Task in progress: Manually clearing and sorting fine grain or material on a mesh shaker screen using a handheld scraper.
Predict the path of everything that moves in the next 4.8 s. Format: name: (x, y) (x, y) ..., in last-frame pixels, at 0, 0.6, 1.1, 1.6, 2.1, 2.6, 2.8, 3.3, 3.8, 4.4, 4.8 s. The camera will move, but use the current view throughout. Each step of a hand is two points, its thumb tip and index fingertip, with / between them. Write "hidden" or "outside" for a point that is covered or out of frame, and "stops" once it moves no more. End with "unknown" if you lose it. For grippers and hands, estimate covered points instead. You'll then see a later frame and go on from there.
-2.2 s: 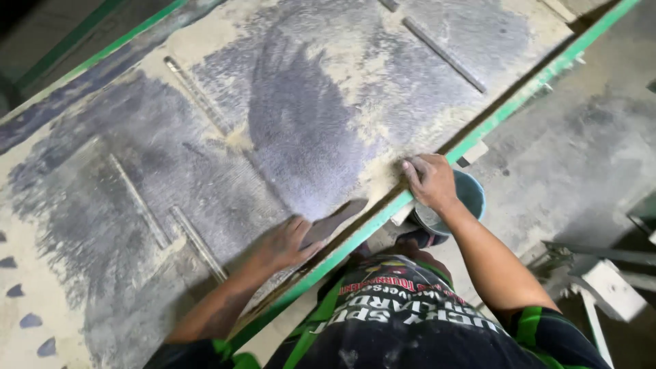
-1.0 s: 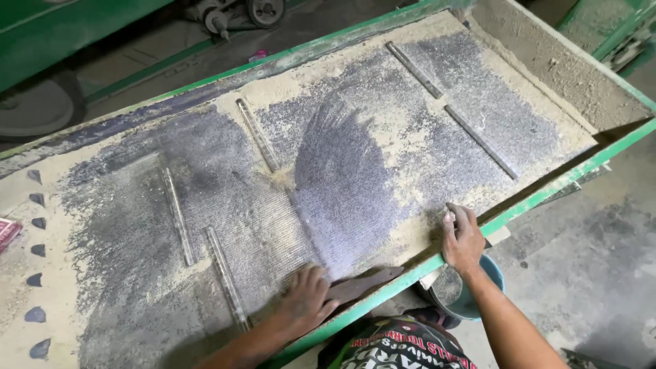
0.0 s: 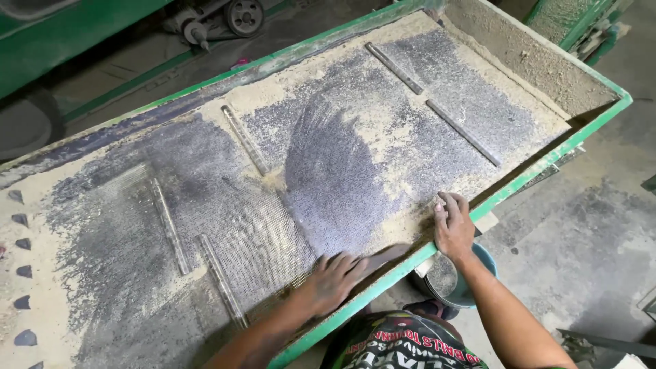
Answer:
dark wooden-handled scraper brush: (373, 262) (397, 243) (402, 234) (341, 271) (399, 229) (335, 259) (354, 250) (403, 232) (356, 270) (402, 257) (375, 276)
left hand: (351, 284)/(362, 259) (378, 275)/(385, 248) (394, 257)/(402, 239) (326, 299)/(330, 277) (393, 250)/(393, 226) (324, 296)/(328, 267) (345, 282)/(347, 255) (395, 256)/(400, 234) (347, 302)/(348, 275) (393, 281)/(397, 257) (361, 302)/(365, 276)
right hand: (438, 206)/(440, 194) (437, 206)/(435, 198) (406, 223)/(409, 203) (345, 288)/(334, 276) (406, 240)/(397, 228) (341, 276)/(329, 268) (359, 267)/(348, 258) (406, 246)/(399, 239) (354, 289)/(350, 279) (397, 270)/(400, 263) (371, 291)/(373, 282)

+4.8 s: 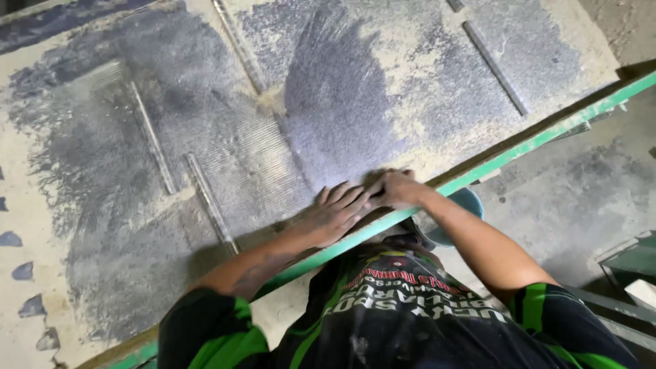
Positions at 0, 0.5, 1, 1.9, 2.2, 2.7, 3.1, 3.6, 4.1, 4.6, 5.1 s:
dark wooden-handled scraper brush: (375, 194) (468, 141) (340, 200) (424, 146) (335, 199) (409, 147) (374, 163) (366, 168) (413, 134) (396, 100) (410, 140)
left hand: (357, 218)/(365, 193) (448, 165)/(460, 137) (319, 223)/(331, 200) (406, 168)/(411, 141) (319, 216)/(325, 190) (391, 166)/(395, 141) (356, 188)/(358, 156) (351, 193)/(338, 164) (413, 148)/(393, 111) (392, 107)/(374, 73) (413, 158)/(388, 119)
right hand: (368, 207)/(369, 196) (460, 154)/(468, 144) (336, 215)/(339, 198) (413, 155)/(421, 141) (329, 211)/(335, 194) (391, 160)/(404, 150) (360, 173)/(378, 153) (348, 192)/(350, 165) (398, 147)/(393, 115) (379, 118)/(383, 89) (398, 156)/(397, 132)

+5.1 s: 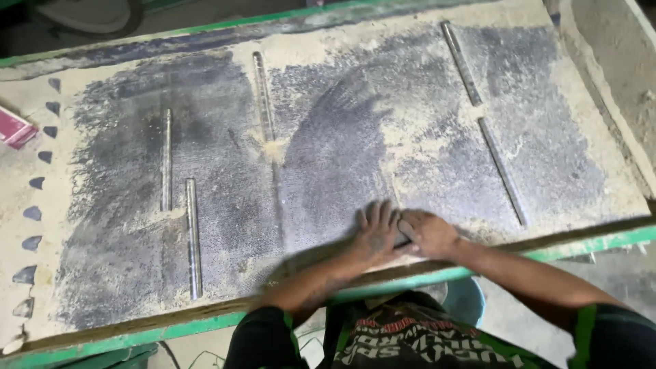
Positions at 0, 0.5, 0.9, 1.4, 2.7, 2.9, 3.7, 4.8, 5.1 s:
dark wooden-handled scraper brush: (415, 235) (415, 172) (418, 216) (415, 200) (411, 174) (421, 214) (415, 198) (420, 219) (407, 170)
left hand: (416, 254)/(397, 209) (414, 181)/(402, 146) (416, 224)/(400, 185) (414, 212)/(401, 176) (406, 190)/(394, 154) (419, 228)/(398, 186) (413, 207)/(392, 170) (417, 231)/(395, 187) (409, 177)/(391, 144)
right hand: (400, 248)/(403, 224) (397, 185)/(403, 164) (398, 224)/(406, 201) (396, 216)/(402, 192) (390, 192)/(395, 170) (406, 226)/(407, 206) (393, 210)/(406, 190) (400, 233)/(410, 204) (386, 183)/(403, 163)

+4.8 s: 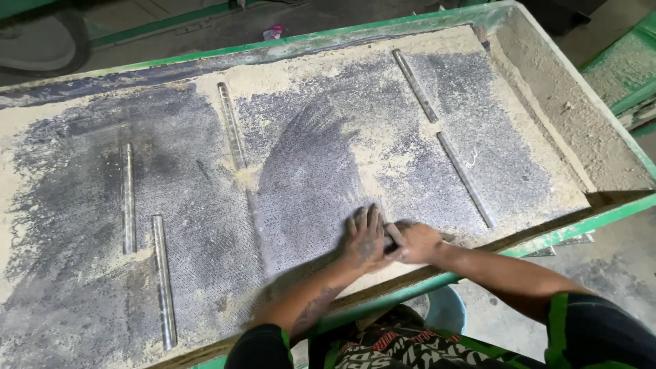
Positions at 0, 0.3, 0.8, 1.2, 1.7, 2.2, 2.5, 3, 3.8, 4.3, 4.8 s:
dark wooden-handled scraper brush: (404, 240) (387, 193) (403, 229) (400, 238) (386, 216) (385, 226) (381, 222) (375, 227) (396, 251) (377, 229) (381, 232)
left hand: (403, 252)/(376, 211) (389, 200)/(368, 169) (397, 235)/(373, 196) (397, 251)/(375, 206) (383, 229)/(366, 191) (384, 242)/(364, 202) (380, 227)/(368, 192) (376, 241)/(358, 201) (392, 260)/(376, 224) (374, 234)/(357, 202) (380, 245)/(358, 211)
right hand: (385, 256)/(391, 226) (367, 207)/(381, 187) (378, 245)/(386, 207) (381, 247)/(386, 222) (367, 230)/(374, 207) (359, 245)/(378, 224) (362, 231)/(370, 215) (353, 241)/(369, 227) (379, 265)/(381, 243) (362, 235)/(362, 216) (359, 246)/(365, 223)

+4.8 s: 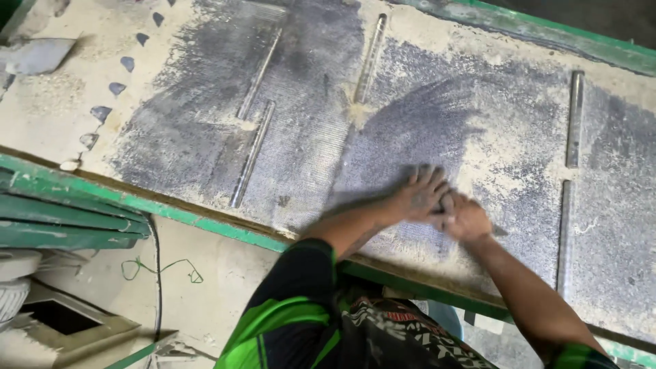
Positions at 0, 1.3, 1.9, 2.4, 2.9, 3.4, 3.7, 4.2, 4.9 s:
dark wooden-handled scraper brush: (457, 212) (453, 204) (460, 204) (446, 238) (441, 248) (443, 217) (447, 226) (441, 252) (447, 223)
left hand: (450, 222)/(444, 183) (447, 218)/(443, 180) (453, 217)/(450, 177) (438, 254)/(432, 210) (433, 259)/(433, 218) (439, 219)/(437, 181) (439, 237)/(436, 198) (434, 256)/(431, 216) (411, 201)/(407, 162)
right hand: (429, 212)/(445, 197) (422, 211)/(446, 191) (429, 213)/(448, 197) (421, 243)/(436, 227) (415, 245)/(432, 225) (416, 214)/(434, 202) (420, 230)/(436, 203) (420, 255)/(430, 235) (435, 233)/(455, 214)

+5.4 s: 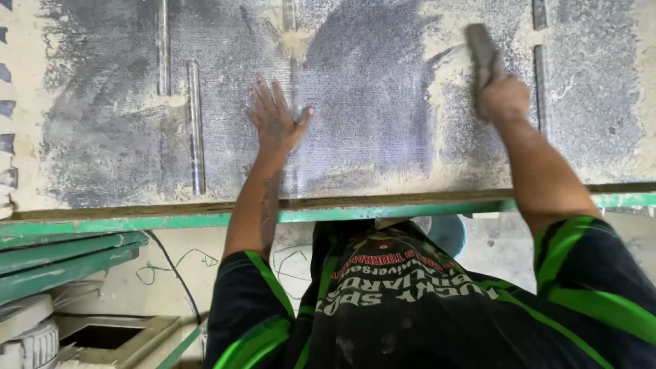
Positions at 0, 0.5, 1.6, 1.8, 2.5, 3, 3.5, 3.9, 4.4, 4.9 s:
dark wooden-handled scraper brush: (489, 70) (455, 83) (366, 100) (435, 10) (382, 24) outside outside (333, 38) (375, 103) (404, 109)
left hand: (313, 113)/(275, 87) (304, 120)/(275, 96) (292, 126)/(269, 102) stops
right hand: (469, 87)/(497, 92) (458, 98)/(457, 86) (378, 102)/(379, 103) (421, 35)/(453, 37) (389, 34)/(403, 45) outside/(446, 2) (404, 6)/outside (346, 35)/(361, 38) (393, 106)/(404, 90) (422, 123)/(433, 126)

